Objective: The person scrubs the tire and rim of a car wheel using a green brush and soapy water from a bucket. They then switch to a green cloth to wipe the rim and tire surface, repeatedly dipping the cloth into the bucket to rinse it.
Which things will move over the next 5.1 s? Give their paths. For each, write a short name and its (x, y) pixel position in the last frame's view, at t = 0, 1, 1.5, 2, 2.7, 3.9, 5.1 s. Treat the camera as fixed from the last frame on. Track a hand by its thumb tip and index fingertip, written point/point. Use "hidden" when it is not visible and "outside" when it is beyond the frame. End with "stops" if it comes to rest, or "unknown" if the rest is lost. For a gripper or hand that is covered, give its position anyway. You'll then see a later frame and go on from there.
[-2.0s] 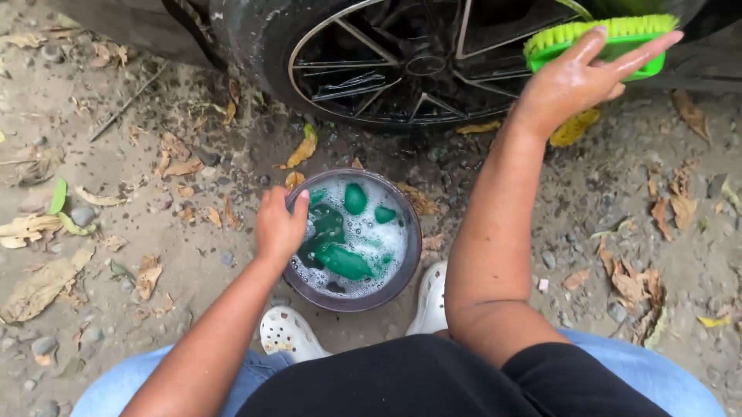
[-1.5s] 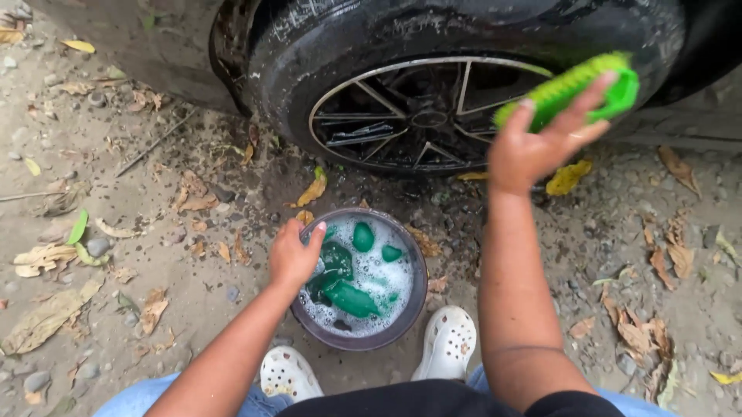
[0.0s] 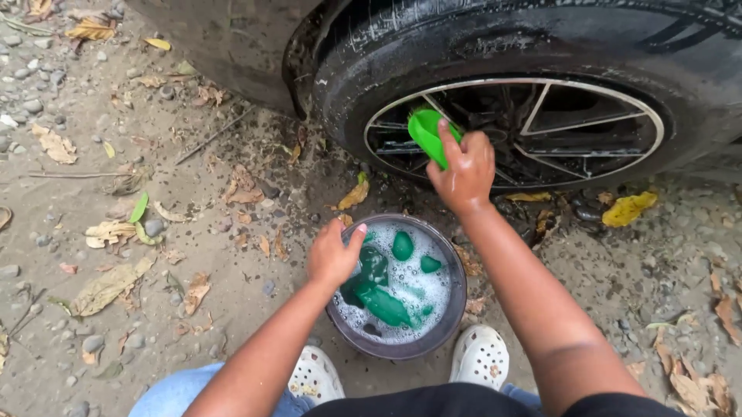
green scrub brush: (431, 134) (376, 268) (363, 275) (350, 283) hidden hidden hidden
green cloth: (383, 290) (383, 290) (392, 280) (404, 280) (398, 304) (408, 196) (398, 182)
left hand: (367, 232)/(351, 240) (374, 262)/(368, 235) (386, 295)/(374, 243) (418, 286)/(414, 264) (425, 294)/(413, 261) (400, 238)/(386, 203) (399, 246)/(401, 199)
right hand: (433, 162)/(435, 126) (393, 278)/(396, 268) (397, 263)/(404, 264) (392, 226)/(384, 232) (377, 245)/(385, 255) (421, 136)/(421, 122) (408, 146)/(414, 102)

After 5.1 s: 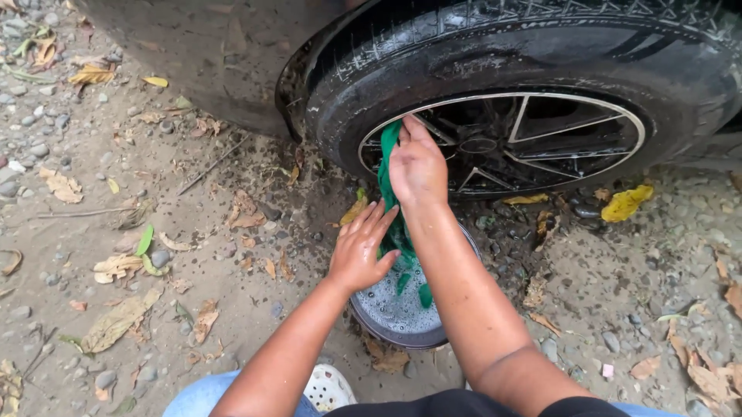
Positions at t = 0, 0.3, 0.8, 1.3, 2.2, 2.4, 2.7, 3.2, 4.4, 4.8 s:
green cloth: (392, 191) (390, 196) (397, 212) (400, 227) (400, 213) (393, 207) (398, 209) (392, 218) (390, 222) (399, 212)
right hand: (399, 155)/(400, 113) (386, 164)/(391, 120) (387, 171)/(388, 140) (386, 165)/(381, 140) (380, 136)/(384, 129) (390, 131)/(389, 124) (380, 136)/(382, 129) (382, 152)/(384, 136) (374, 145)/(372, 143) (402, 145)/(403, 148)

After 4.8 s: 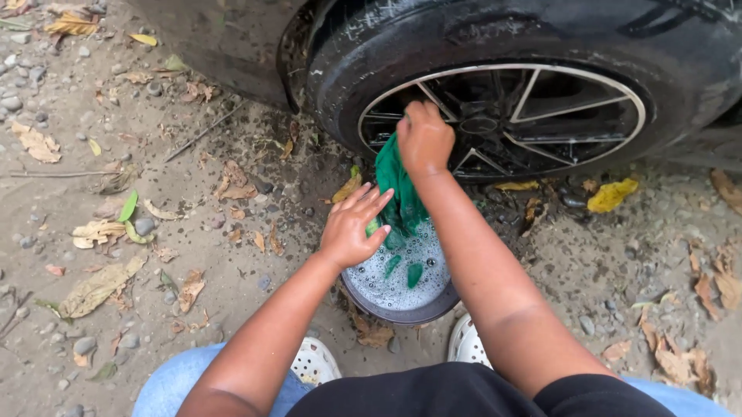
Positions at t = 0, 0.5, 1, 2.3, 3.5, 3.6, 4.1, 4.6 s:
green cloth: (397, 188) (396, 175) (410, 175) (414, 193) (422, 179) (418, 171) (417, 177) (418, 179)
left hand: (387, 230)/(391, 193) (391, 232)/(394, 192) (397, 232)/(399, 187) (388, 196)/(397, 173) (402, 203)/(409, 179) (400, 200)/(407, 178) (400, 198)/(406, 175) (400, 206)/(402, 176)
right hand: (403, 119)/(404, 122) (415, 148)/(412, 112) (440, 151)/(429, 107) (428, 134)/(454, 97) (415, 150)/(456, 110) (407, 150)/(448, 108) (427, 144)/(455, 111) (445, 141)/(471, 106)

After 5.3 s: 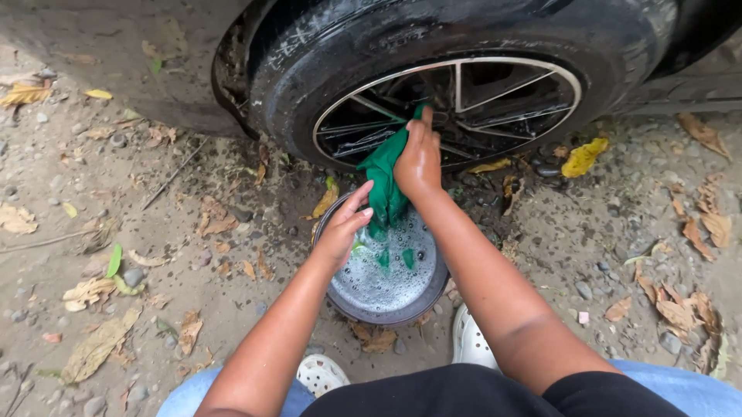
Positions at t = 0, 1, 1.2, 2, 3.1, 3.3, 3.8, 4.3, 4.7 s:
green cloth: (386, 180) (374, 200) (381, 221) (378, 269) (407, 219) (419, 208) (389, 194) (390, 191) (394, 199)
left hand: (371, 211)/(369, 180) (369, 258)/(363, 256) (364, 242)/(362, 235) (384, 250)/(382, 256) (399, 245)/(390, 213) (408, 256)/(403, 232) (397, 223)/(403, 211) (395, 220)/(401, 212) (397, 226)/(403, 215)
right hand: (414, 149)/(413, 125) (372, 249)/(363, 229) (376, 254)/(368, 235) (362, 206)/(367, 219) (452, 150)/(458, 142) (473, 120)/(478, 124) (404, 134)/(437, 89) (408, 120)/(431, 84) (411, 123)/(434, 79)

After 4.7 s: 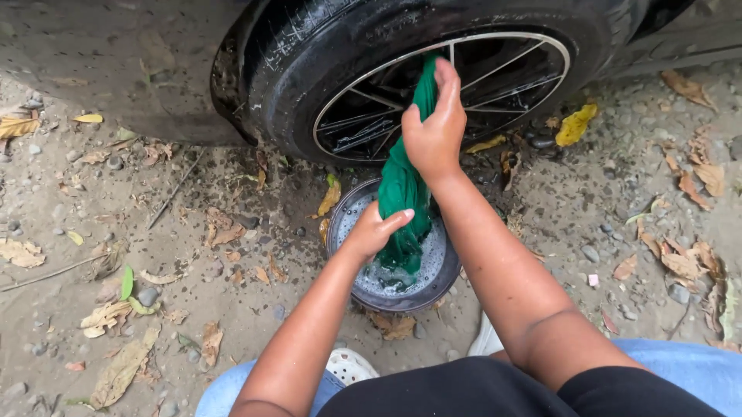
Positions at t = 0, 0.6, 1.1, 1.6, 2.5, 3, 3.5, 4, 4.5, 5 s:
green cloth: (406, 185) (409, 187) (409, 190) (411, 181) (401, 209) (400, 214) (404, 208) (402, 204) (397, 184) (405, 182)
left hand: (412, 211)/(415, 201) (421, 212)/(421, 203) (413, 206)/(415, 195) (421, 199)/(416, 186) (406, 201)/(406, 199) (410, 213)/(406, 207) (416, 214)/(412, 205) (416, 213)/(410, 203) (418, 205)/(401, 188) (415, 211)/(391, 192)
right hand: (415, 109)/(434, 63) (407, 116)/(406, 103) (401, 117)/(409, 92) (424, 131)/(421, 111) (392, 117)/(403, 75) (409, 140)/(407, 93) (419, 153)/(430, 100) (406, 150)/(413, 112) (407, 124)/(419, 114) (427, 110)/(439, 104)

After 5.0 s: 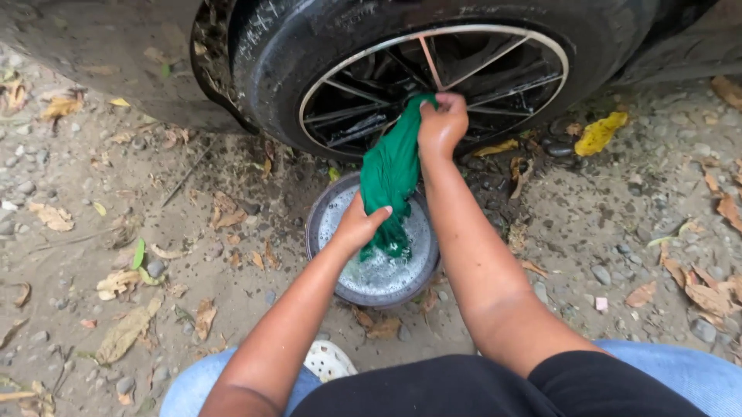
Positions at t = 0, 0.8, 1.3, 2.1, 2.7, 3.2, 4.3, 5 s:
green cloth: (392, 174) (408, 157) (404, 152) (399, 154) (398, 162) (402, 161) (425, 166) (428, 165)
left hand: (393, 203)/(375, 182) (392, 216)/(388, 205) (395, 218)/(393, 208) (389, 220)/(385, 212) (392, 224)/(388, 216) (397, 224)/(389, 218) (416, 223)/(408, 215) (413, 224)/(400, 218)
right hand: (424, 101)/(436, 95) (455, 91)/(470, 68) (433, 69)/(444, 25) (427, 75)/(440, 37) (436, 71)/(448, 34) (440, 78)/(454, 33) (458, 80)/(497, 23) (466, 95)/(501, 41)

